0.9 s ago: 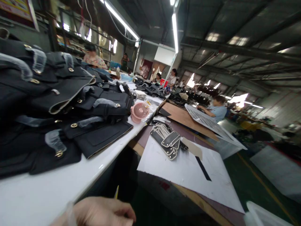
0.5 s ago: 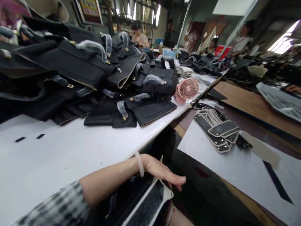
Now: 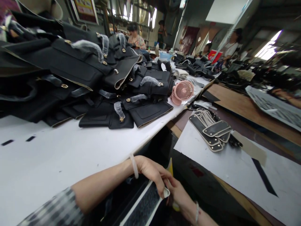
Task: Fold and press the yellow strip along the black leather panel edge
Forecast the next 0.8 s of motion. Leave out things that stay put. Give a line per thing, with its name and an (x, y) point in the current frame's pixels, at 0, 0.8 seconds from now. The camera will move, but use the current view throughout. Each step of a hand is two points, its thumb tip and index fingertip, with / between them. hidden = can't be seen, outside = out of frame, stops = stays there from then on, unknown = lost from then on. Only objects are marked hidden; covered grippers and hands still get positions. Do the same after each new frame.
black leather bag with white-edged panel: (140, 207) (147, 202)
left hand: (163, 206)/(178, 195) (168, 199)/(174, 174)

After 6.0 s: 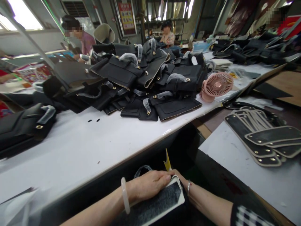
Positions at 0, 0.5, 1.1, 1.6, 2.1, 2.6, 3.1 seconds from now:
yellow notched pressing tool: (168, 164) (174, 164) (186, 173) (184, 172) (186, 177) (187, 184) (188, 197)
black leather bag with white-edged panel: (153, 207) (147, 213) (149, 211) (150, 211) (151, 212) (152, 214) (143, 225)
left hand: (173, 176)/(178, 180) (169, 179)/(171, 190) (169, 178)/(164, 155) (169, 179)/(172, 177) (169, 178)/(170, 181) (169, 178)/(172, 179) (171, 175)/(173, 182)
right hand: (164, 165)/(164, 172) (170, 168)/(174, 175) (175, 161)/(185, 166) (168, 160)/(178, 163) (168, 162)/(179, 166) (170, 164)/(181, 171) (177, 175)/(183, 183)

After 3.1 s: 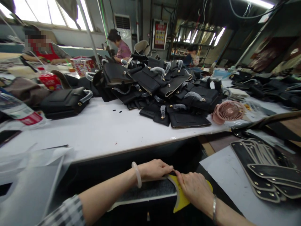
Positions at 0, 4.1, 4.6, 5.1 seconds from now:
yellow notched pressing tool: (183, 195) hidden (187, 169) (154, 170)
black leather bag with white-edged panel: (143, 200) hidden (151, 193) (144, 190)

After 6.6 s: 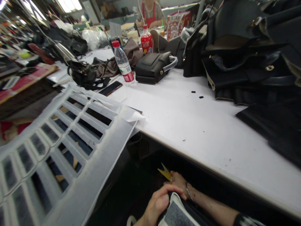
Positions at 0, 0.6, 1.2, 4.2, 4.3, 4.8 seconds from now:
yellow notched pressing tool: hidden (192, 185) (182, 192) (183, 193) (184, 195) (178, 196)
black leather bag with white-edged panel: (182, 216) outside outside hidden hidden hidden

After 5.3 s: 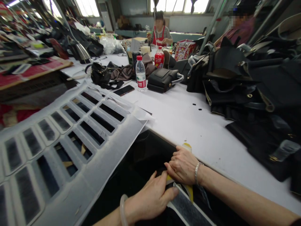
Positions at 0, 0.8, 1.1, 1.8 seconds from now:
yellow notched pressing tool: (185, 184) (190, 199) (185, 197) hidden
black leather bag with white-edged panel: (187, 210) (195, 224) outside (193, 215)
left hand: (178, 189)/(177, 172) (180, 185)/(183, 185) (176, 179)/(177, 188) (174, 183)/(185, 180)
right hand: (165, 164)/(175, 172) (174, 168)/(181, 183) (175, 171)/(181, 186) unknown

